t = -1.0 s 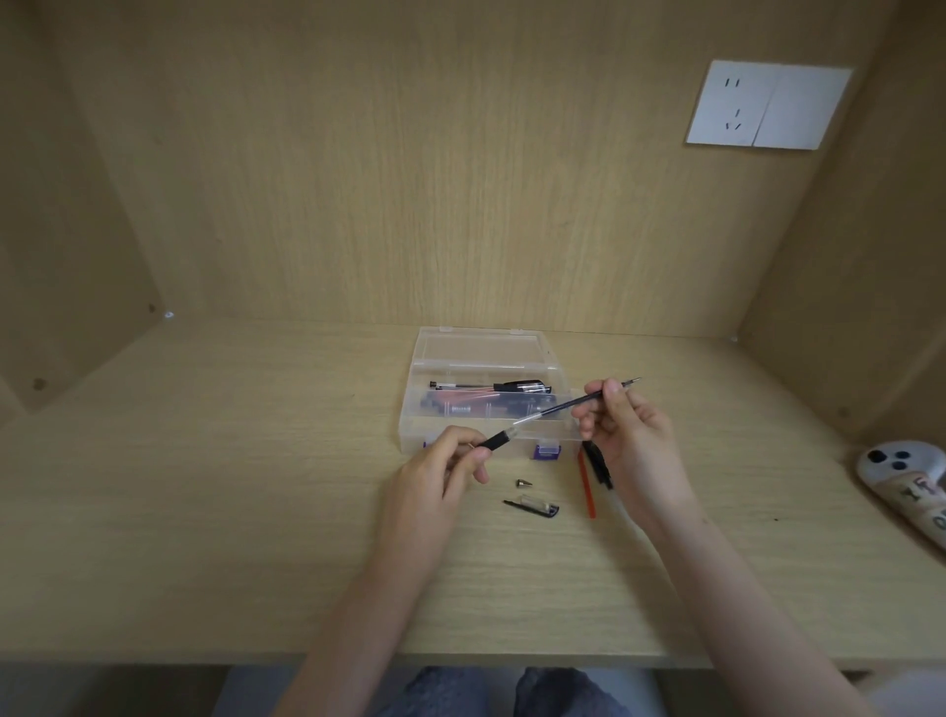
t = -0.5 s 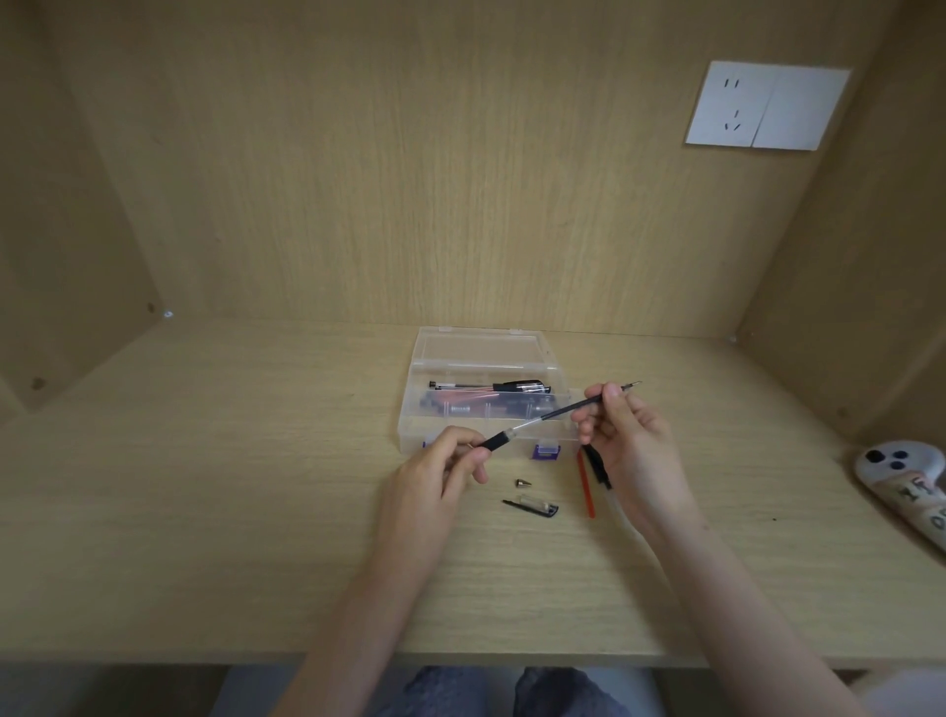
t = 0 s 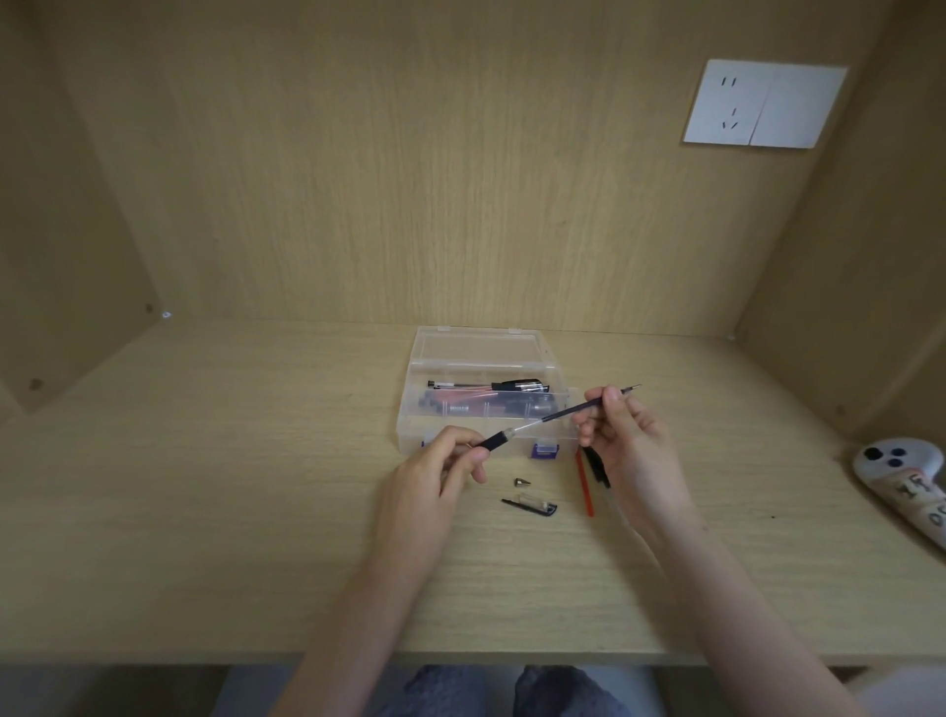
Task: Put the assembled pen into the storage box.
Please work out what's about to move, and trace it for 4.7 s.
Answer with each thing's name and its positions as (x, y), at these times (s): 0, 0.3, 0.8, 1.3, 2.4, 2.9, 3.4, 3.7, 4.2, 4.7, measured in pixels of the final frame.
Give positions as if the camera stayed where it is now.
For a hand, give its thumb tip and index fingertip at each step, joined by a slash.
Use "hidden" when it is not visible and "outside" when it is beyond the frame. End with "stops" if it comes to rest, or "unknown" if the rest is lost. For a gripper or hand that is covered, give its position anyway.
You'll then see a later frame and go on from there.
clear pen barrel with black grip: (488, 444) (490, 447) (488, 449) (489, 452) (494, 461) (494, 463) (492, 447) (496, 455) (501, 463) (505, 476)
black ink refill: (568, 411) (524, 431) hidden hidden hidden hidden hidden hidden hidden hidden
small metal pen tip cone: (520, 482) (520, 482) (519, 482) (559, 431) (531, 451) (525, 454) (527, 434) (533, 445) hidden hidden
clear pen cap with black clip: (532, 506) (532, 506) (532, 506) (532, 506) (532, 506) (532, 506) (536, 488) (574, 439) (549, 453) (543, 472)
left hand: (482, 453)/(489, 455) (488, 457)/(492, 455) (490, 457)/(490, 451) (494, 467)/(491, 451) (498, 475)/(493, 458) (499, 476)/(496, 459) (487, 464)/(492, 445) (492, 468)/(498, 450) (498, 474)/(502, 457) (499, 483)/(505, 471)
right hand: (607, 387)/(581, 396) (551, 414)/(532, 423) (519, 484)/(514, 469) (552, 441)/(552, 429) (532, 427)/(533, 466) (525, 448)/(524, 454) (533, 492)/(536, 487) (568, 444)/(567, 438) (537, 463)/(537, 452) (535, 480)/(533, 469)

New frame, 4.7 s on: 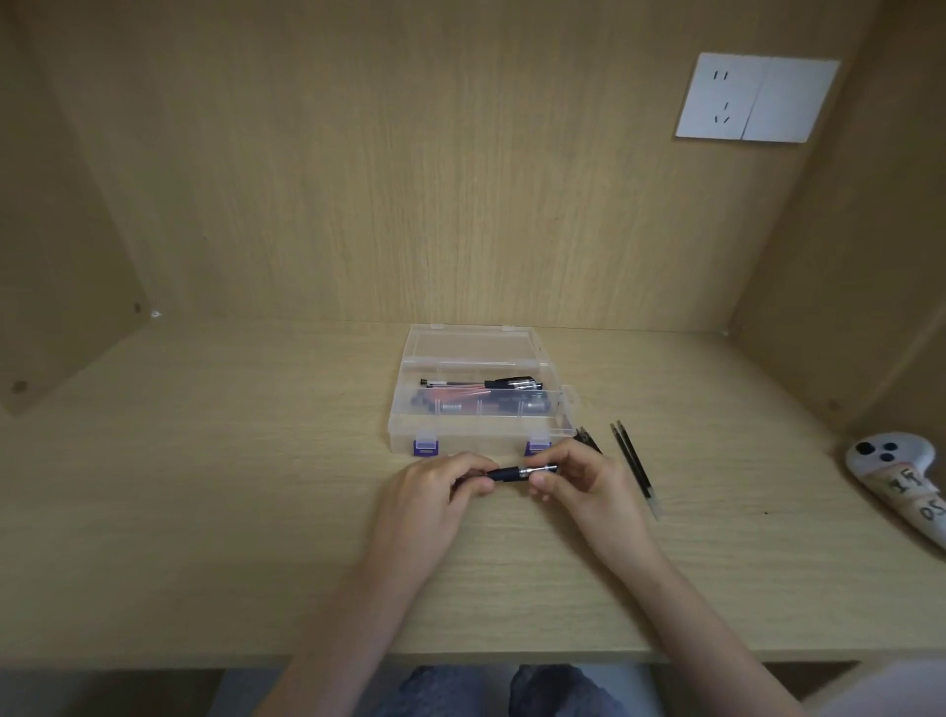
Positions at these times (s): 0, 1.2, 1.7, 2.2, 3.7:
clear pen barrel with black grip: (497, 475) (487, 382) stops
clear pen cap with black clip: (535, 470) (516, 376) stops
bunch of black and red refills: (588, 444) (588, 444) (588, 444) (586, 469) (513, 504)
left hand: (492, 482)/(497, 469) (479, 372)/(492, 368) (547, 483)/(554, 447) (593, 514)/(563, 490) (482, 549)/(497, 521)
right hand: (528, 478)/(525, 467) (550, 454)/(534, 455) (639, 448)/(650, 430) (603, 484)/(561, 480) (530, 509)/(529, 514)

